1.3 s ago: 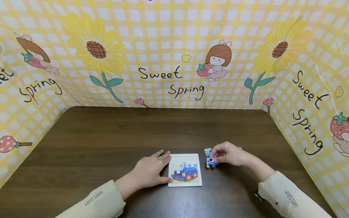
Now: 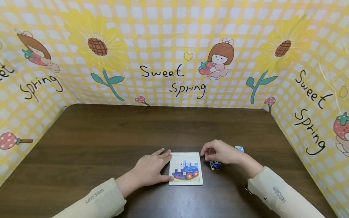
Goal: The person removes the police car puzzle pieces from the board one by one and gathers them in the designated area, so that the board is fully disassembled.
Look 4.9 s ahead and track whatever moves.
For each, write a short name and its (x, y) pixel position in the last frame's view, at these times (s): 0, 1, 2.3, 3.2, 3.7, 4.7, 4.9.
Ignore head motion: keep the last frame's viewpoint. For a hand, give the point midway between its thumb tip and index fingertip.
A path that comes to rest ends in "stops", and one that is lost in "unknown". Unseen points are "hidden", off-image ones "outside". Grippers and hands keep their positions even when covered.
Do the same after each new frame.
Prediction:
blue puzzle piece with cartoon eye: (185, 166) (185, 166) (185, 166) (185, 164) (195, 159) (224, 159) (228, 160)
right hand: (198, 157) (181, 163) (177, 167) (179, 161) (187, 156) (215, 155) (219, 156)

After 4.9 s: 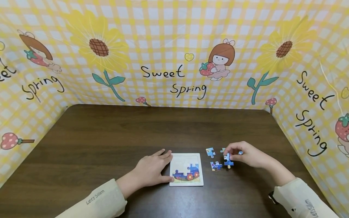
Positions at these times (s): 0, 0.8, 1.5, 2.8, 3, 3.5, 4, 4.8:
right hand: (219, 156) (223, 156) (210, 156) (185, 171) (186, 171) (185, 171) (185, 171) (186, 167)

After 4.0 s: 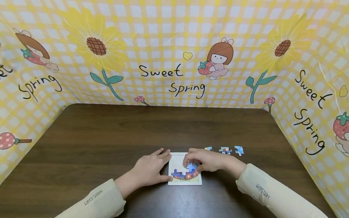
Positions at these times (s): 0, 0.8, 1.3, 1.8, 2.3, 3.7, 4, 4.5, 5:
blue puzzle piece with car rear window: (192, 167) (192, 166) (193, 166) (194, 163) (205, 158) (242, 158) (244, 161) stops
right hand: (183, 170) (184, 166) (186, 164) (187, 160) (198, 154) (235, 154) (236, 157) (237, 157) (230, 152)

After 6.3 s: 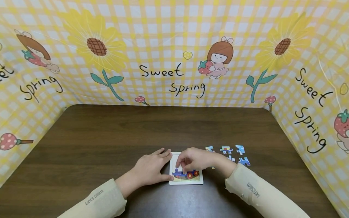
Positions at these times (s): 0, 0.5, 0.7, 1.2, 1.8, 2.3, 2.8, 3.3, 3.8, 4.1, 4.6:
blue and yellow corner puzzle piece with bumper: (177, 175) (177, 175) (177, 175) (177, 175) (177, 175) (177, 175) (178, 175) (179, 174) (187, 170) (192, 169) (204, 171)
right hand: (175, 168) (173, 171) (174, 171) (174, 171) (174, 170) (174, 170) (172, 170) (173, 169) (181, 164) (186, 164) (199, 166)

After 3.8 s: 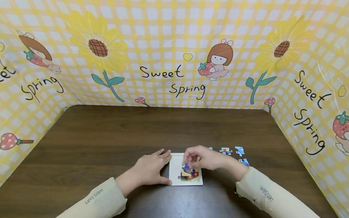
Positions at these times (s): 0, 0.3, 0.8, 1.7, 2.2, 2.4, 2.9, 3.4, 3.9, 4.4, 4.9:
blue and yellow corner puzzle piece with bumper: (187, 171) (191, 170) (204, 172) (220, 178) stops
right hand: (181, 165) (186, 165) (198, 166) (213, 172) (214, 171) (211, 168) (194, 166) (184, 172) (185, 174) stops

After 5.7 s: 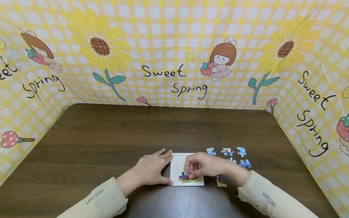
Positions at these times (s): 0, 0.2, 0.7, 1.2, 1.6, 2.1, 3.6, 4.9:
puzzle piece with red front wheel: (187, 177) (188, 176) (196, 174) (211, 171) (224, 169) (235, 170) (237, 180) (237, 180)
right hand: (183, 173) (185, 173) (193, 171) (207, 169) (219, 166) (231, 167) (218, 165) (191, 171)

